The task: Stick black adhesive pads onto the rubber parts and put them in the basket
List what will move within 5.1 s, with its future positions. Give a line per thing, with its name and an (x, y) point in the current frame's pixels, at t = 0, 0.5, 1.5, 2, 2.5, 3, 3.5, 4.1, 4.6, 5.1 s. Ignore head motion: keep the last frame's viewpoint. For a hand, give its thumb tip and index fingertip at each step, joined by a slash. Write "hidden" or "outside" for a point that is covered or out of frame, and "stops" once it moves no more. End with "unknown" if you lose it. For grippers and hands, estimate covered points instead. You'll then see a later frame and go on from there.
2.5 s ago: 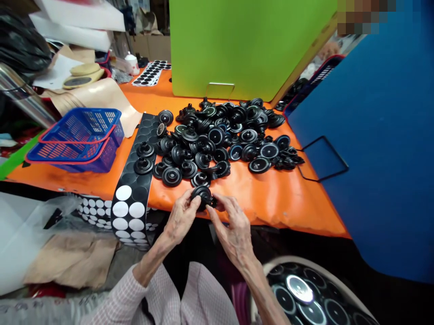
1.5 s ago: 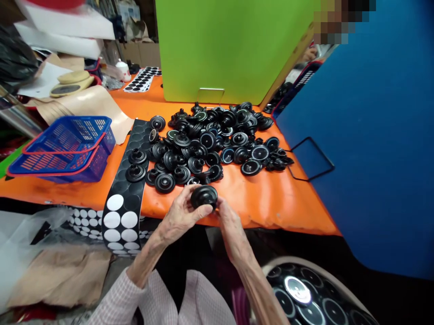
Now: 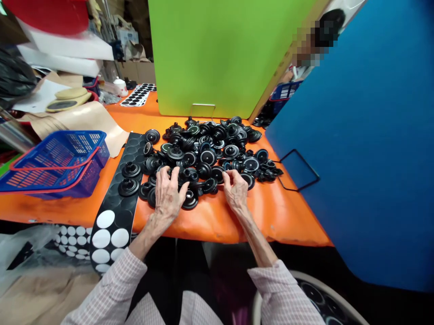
black round rubber part: (174, 173) (163, 177) stops
black round rubber part: hidden hidden (197, 216) (187, 221) (179, 225) (180, 224) (179, 226) (188, 215) (191, 218) (190, 213)
small black knob: hidden hidden hidden (260, 180) (240, 216) (194, 227) (192, 231) hidden hidden hidden
left hand: (185, 182)/(180, 170) (222, 193)/(222, 182) (198, 209)/(200, 206) (189, 214)/(193, 215) (183, 218)/(187, 215) (186, 224)/(191, 214) (189, 232)/(190, 218) (193, 226)/(193, 208) (190, 225)/(188, 209) (193, 219)/(191, 204)
right hand: (225, 173)/(222, 177) (238, 175)/(236, 182) (258, 183)/(250, 176) (257, 182)/(256, 185) (236, 217)/(232, 215) (193, 234)/(193, 222) (193, 233)/(194, 216) (197, 223)/(197, 209) (191, 229)/(195, 209) (196, 221)/(196, 205)

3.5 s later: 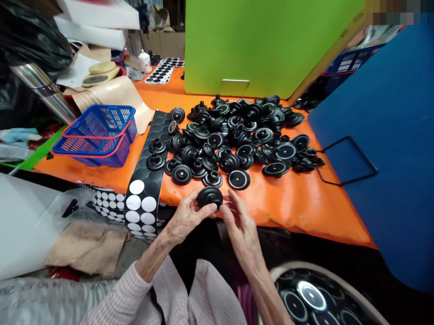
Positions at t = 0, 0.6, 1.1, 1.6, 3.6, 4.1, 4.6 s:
black round rubber part: (210, 198) (220, 189) (223, 191) (220, 188) (204, 151) stops
black round rubber part: (173, 127) (173, 127) (173, 127) (173, 127) hidden (193, 183) (195, 209)
small black knob: hidden hidden hidden hidden (263, 195) (255, 196) (243, 192)
left hand: (219, 205)/(217, 194) (224, 199)/(223, 184) (221, 198)/(218, 185) (224, 193)/(220, 181) unknown
right hand: (221, 207)/(221, 193) (227, 198)/(224, 187) (221, 202)/(225, 186) (226, 196)/(225, 182) (260, 195)/(262, 190) (255, 198)/(254, 193) (244, 191)/(243, 195)

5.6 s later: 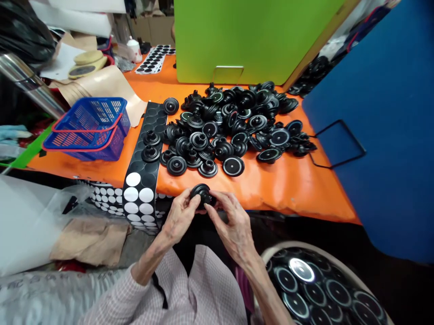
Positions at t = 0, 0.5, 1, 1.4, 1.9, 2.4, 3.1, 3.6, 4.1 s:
black round rubber part: (201, 195) (201, 194) (201, 171) (162, 112) (163, 119) stops
black round rubber part: hidden hidden hidden hidden (221, 113) (199, 173) (204, 188) (205, 191) (204, 193)
small black knob: hidden hidden hidden hidden hidden (286, 148) (256, 181) (235, 193) (214, 199)
left hand: (203, 195)/(206, 189) (206, 200)/(205, 190) (208, 166)/(204, 159) (186, 114)/(176, 106) (215, 117)/(212, 119) (198, 165)/(202, 167) (204, 182)/(210, 186) (209, 189)/(213, 188) (211, 195)/(212, 190)
right hand: (208, 204)/(206, 192) (207, 200)/(205, 191) (213, 172)/(209, 168) (224, 133)/(215, 131) (222, 121)/(219, 117) (284, 152)/(278, 149) (258, 180)/(257, 185) (236, 196)/(234, 188) (212, 205)/(210, 192)

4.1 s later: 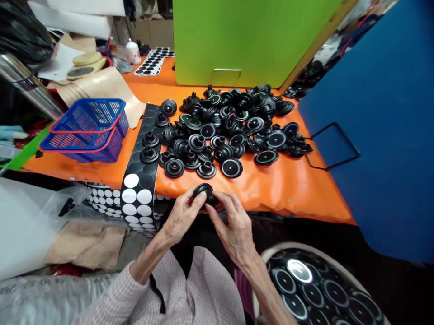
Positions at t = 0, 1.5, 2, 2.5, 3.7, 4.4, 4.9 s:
black round rubber part: (203, 194) (189, 158) hidden hidden hidden hidden hidden
black round rubber part: (150, 140) (150, 140) (150, 140) (150, 140) (146, 142) (141, 145) (141, 145)
long sheet of black adhesive pads: (140, 174) (140, 174) (141, 178) hidden (135, 174) (131, 178) (130, 185)
left hand: (209, 196)/(210, 192) (134, 214)/(138, 207) (126, 205)/(128, 208) unknown
right hand: (211, 206)/(208, 193) (197, 153)/(203, 159) (179, 191)/(178, 188) (156, 151)/(148, 148) (148, 142)/(142, 141) (143, 194)/(138, 188) (136, 197)/(139, 191)

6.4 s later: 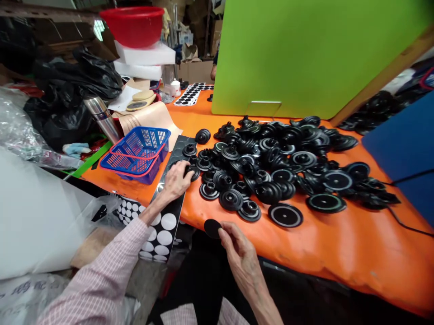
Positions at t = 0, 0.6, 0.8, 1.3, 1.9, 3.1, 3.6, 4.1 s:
black round rubber part: (192, 172) (195, 223) (199, 230) (203, 234) (202, 234) (181, 222) (141, 141) (158, 151)
round black adhesive pad: (213, 228) (213, 240) (207, 236) (204, 236) (202, 236) (179, 222) (141, 141) hidden
left hand: (195, 173)/(195, 168) (195, 226)/(197, 212) (199, 241)/(200, 216) (202, 247)/(203, 220) (202, 247)/(205, 221) (177, 217)/(180, 208) (140, 134)/(139, 132) unknown
right hand: (220, 229)/(216, 229) (223, 237)/(223, 241) (219, 237)/(216, 243) (215, 238)/(213, 244) (213, 238)/(213, 244) (185, 219)/(187, 224) (158, 176)/(149, 170) (171, 219)/(169, 208)

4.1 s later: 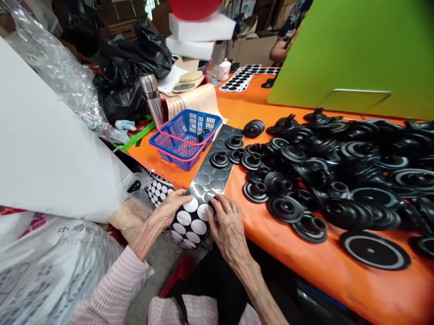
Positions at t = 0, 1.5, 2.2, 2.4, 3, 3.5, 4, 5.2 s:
black round rubber part: (219, 159) (221, 159) (241, 218) (242, 225) (247, 232) (244, 231) (234, 228) (187, 145)
long sheet of black adhesive pads: (201, 191) (220, 195) (220, 195) (220, 195) (220, 195) (220, 195) (220, 195) (210, 191)
round black adhesive pad: (210, 198) (251, 209) (258, 237) (252, 236) (249, 234) (247, 233) (235, 229) hidden
right hand: (209, 211)/(207, 199) (265, 212)/(260, 215) (273, 239)/(270, 242) (268, 238)/(263, 243) (265, 236)/(258, 242) (261, 238)/(259, 243) (246, 232)/(243, 234) (214, 210)/(217, 200)

